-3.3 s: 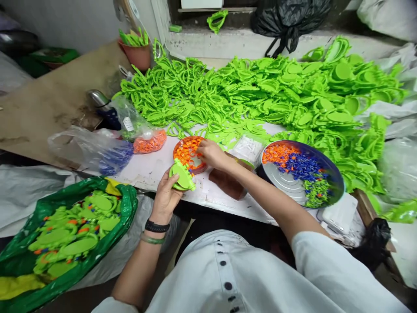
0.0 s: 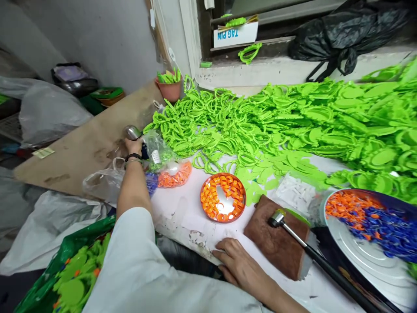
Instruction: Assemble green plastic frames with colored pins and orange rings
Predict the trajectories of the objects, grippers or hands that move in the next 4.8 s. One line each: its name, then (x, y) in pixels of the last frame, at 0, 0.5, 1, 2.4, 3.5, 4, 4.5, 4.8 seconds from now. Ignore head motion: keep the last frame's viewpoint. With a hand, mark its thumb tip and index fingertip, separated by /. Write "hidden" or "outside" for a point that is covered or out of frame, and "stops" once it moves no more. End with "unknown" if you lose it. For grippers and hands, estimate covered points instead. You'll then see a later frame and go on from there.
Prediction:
blue and steel thermos flask: hidden hidden (233, 194) (291, 252) (276, 223) (262, 217) (259, 211) (256, 211)
steel thermos cup lid with black interior: hidden hidden (227, 150) (383, 251) (357, 264) (345, 270) (332, 262) (330, 263)
right hand: (221, 265)/(210, 254) (221, 270)/(210, 259) (229, 177)/(244, 137) outside/(347, 262) outside/(371, 259) outside/(342, 246) (343, 308)/(328, 241) (340, 310)/(325, 240)

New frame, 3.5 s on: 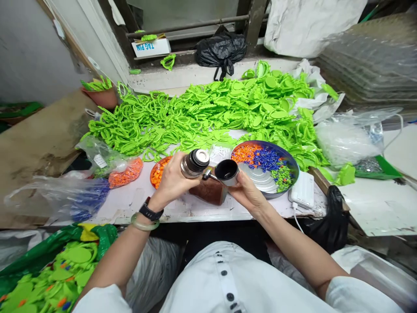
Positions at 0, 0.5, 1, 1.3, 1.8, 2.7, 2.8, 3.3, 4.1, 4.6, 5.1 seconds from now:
blue and steel thermos flask: (188, 168) (172, 164) (170, 161) (168, 161) (165, 161) (162, 158) (162, 158) (161, 155) (160, 154) (162, 156) (182, 170)
steel thermos cup lid with black interior: (227, 172) (217, 175) (213, 175) (211, 175) (209, 175) (206, 175) (206, 175) (205, 175) (205, 176) (205, 177) (215, 173)
left hand: (200, 175)/(191, 159) (188, 167)/(185, 157) (183, 166)/(182, 157) (181, 166)/(181, 156) (179, 165)/(180, 156) (177, 163)/(185, 156) (177, 163)/(186, 156) (177, 161)/(184, 154) (178, 161)/(186, 153) (179, 162)/(181, 154) (196, 171)/(183, 160)
right hand: (236, 174)/(226, 165) (215, 190)/(217, 165) (212, 189)/(213, 166) (209, 190)/(211, 166) (208, 190)/(208, 166) (203, 190)/(204, 166) (203, 190)/(204, 166) (202, 190)/(204, 167) (203, 190)/(204, 168) (203, 191)/(204, 168) (212, 187)/(216, 164)

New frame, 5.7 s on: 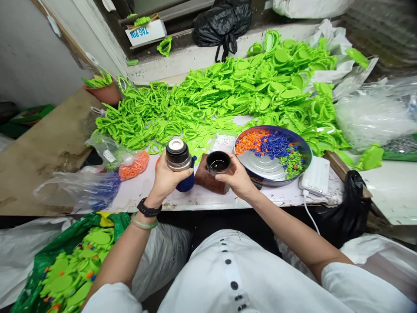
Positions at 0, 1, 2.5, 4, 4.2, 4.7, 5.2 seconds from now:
blue and steel thermos flask: (180, 165) (160, 160) (154, 152) (156, 150) (156, 151) (157, 152) (160, 164)
steel thermos cup lid with black interior: (219, 163) (205, 170) stops
left hand: (194, 168)/(182, 154) (180, 164)/(179, 156) (174, 162)/(181, 153) (172, 158)/(182, 148) (172, 158)/(182, 148) (172, 159)/(182, 150) (177, 167)/(174, 157)
right hand: (214, 177)/(219, 155) (202, 184)/(204, 161) (202, 184)/(204, 163) (203, 182)/(206, 161) stops

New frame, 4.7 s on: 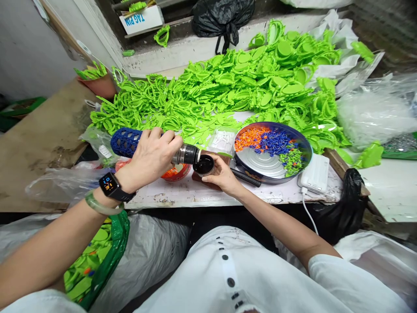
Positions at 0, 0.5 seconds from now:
blue and steel thermos flask: (154, 148) (157, 161)
left hand: (170, 156)/(179, 146) (175, 164)/(171, 154)

